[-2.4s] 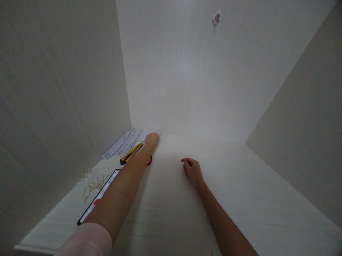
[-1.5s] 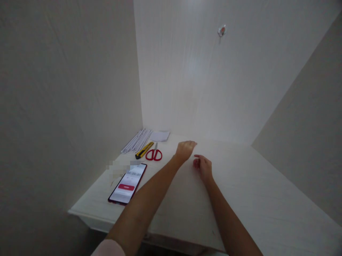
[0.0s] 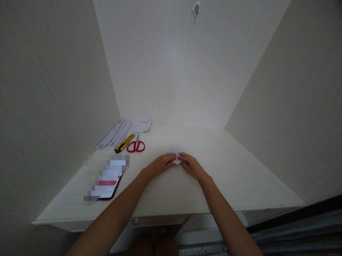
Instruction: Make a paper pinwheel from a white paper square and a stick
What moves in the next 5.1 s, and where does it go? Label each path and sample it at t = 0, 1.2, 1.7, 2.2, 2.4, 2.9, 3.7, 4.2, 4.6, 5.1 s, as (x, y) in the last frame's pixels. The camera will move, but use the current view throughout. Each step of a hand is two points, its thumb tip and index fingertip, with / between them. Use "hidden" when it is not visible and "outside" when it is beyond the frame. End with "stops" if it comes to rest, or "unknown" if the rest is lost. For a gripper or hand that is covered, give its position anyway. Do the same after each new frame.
white paper square: (176, 156) (175, 153) (177, 156) (177, 156) (177, 156) (175, 146) (172, 153) stops
left hand: (175, 164)/(179, 157) (165, 155)/(172, 147) (172, 158)/(176, 151) (173, 159)/(176, 153) (174, 160)/(176, 154) (171, 149)/(173, 143) (174, 150)/(178, 151) (172, 148)/(171, 144) (171, 148)/(170, 145) (170, 146)/(169, 149)
right hand: (182, 163)/(177, 157) (181, 156)/(180, 151) (182, 157)/(178, 153) (182, 155)/(178, 153) (180, 154)/(177, 153) (191, 145)/(183, 144) (179, 148)/(178, 147) stops

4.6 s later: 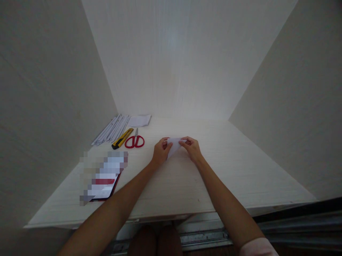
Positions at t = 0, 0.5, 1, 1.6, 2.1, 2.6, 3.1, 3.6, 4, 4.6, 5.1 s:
left hand: (173, 143)/(171, 140) (171, 141)/(171, 144) (171, 141)/(171, 146) (170, 141)/(171, 146) (170, 141)/(171, 145) (168, 140)/(169, 143) (167, 140)/(168, 143) stops

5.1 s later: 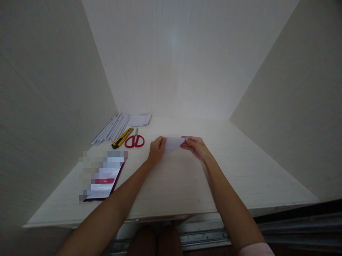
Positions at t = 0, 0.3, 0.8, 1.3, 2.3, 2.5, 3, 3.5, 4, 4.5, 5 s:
white paper square: (172, 144) (171, 144) (171, 145) (172, 145) (175, 152) (174, 152) (174, 153) (178, 141) stops
left hand: (166, 139)/(166, 144) (166, 139)/(166, 144) (166, 139)/(166, 144) (166, 139)/(167, 144) (173, 144)/(173, 148) (174, 145)/(173, 149) (173, 147)/(174, 150) (173, 144)/(171, 139) (171, 140)/(172, 140) (173, 140)/(172, 133) (171, 140)/(170, 135)
right hand: (185, 140)/(182, 138) (185, 140)/(182, 139) (184, 141)/(182, 140) (185, 141)/(183, 140) (182, 144)/(180, 141) (173, 145)/(173, 145) (174, 144)/(174, 146) (184, 134)/(183, 135) stops

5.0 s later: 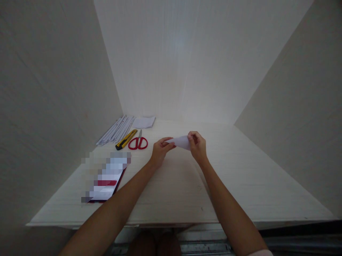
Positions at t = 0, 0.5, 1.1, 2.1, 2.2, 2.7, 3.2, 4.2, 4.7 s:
white paper square: (182, 142) (182, 142) (182, 142) (181, 144) (180, 146) (176, 157) (175, 159) stops
left hand: (174, 143)/(173, 138) (172, 141)/(173, 141) (171, 139)/(173, 140) (176, 147)/(176, 143) (177, 148)/(178, 146) (170, 156)/(175, 157) (172, 170)/(177, 162) (171, 170)/(173, 160) (171, 167)/(173, 157)
right hand: (189, 136)/(188, 137) (190, 135)/(190, 137) (190, 135)/(190, 136) (187, 138)/(186, 139) (185, 139)/(184, 141) (183, 159)/(180, 161) (182, 166)/(176, 165) stops

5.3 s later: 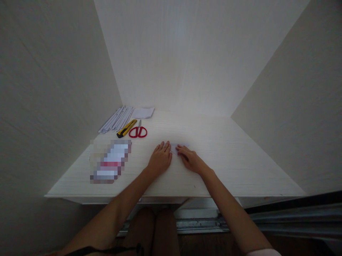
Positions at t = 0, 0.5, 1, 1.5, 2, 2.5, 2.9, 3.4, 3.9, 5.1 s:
white paper square: (174, 149) (175, 149) (174, 149) (174, 148) (178, 148) (176, 145) (179, 145) (178, 134) (175, 134) (174, 134)
left hand: (171, 153)/(172, 145) (173, 154)/(174, 146) (173, 154)/(174, 146) (172, 154)/(173, 145) (173, 154)/(173, 145) (164, 146)/(165, 143) (174, 144)/(174, 144) (180, 138)/(181, 142) (180, 135)/(181, 135) (179, 137)/(181, 139)
right hand: (182, 156)/(175, 154) (185, 157)/(176, 155) (177, 157)/(174, 146) (174, 155)/(173, 145) (185, 147)/(182, 140) (188, 147)/(184, 140) (192, 142)/(188, 136) (181, 129)/(175, 131) (182, 127)/(179, 128) (187, 126)/(185, 127)

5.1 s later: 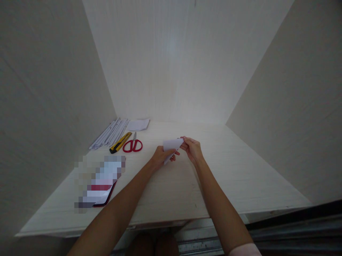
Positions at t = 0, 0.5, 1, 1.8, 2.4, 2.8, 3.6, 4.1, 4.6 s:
white paper square: (171, 146) (170, 147) (170, 145) (186, 134) (180, 140) (173, 150) (174, 163) (179, 153) (178, 150)
left hand: (176, 149)/(178, 151) (176, 150)/(176, 151) (175, 149)/(174, 149) (173, 145)/(176, 147) (168, 141)/(169, 138) (168, 141)/(170, 141) (179, 151)/(180, 154) (178, 151)/(179, 152) (175, 147)/(175, 148)
right hand: (183, 137)/(182, 138) (178, 141)/(175, 146) (177, 142)/(174, 146) (193, 134)/(191, 134) (180, 142)/(180, 138) (178, 150)/(175, 145) (176, 147)/(175, 149) (185, 139)/(183, 139) (180, 142)/(181, 146)

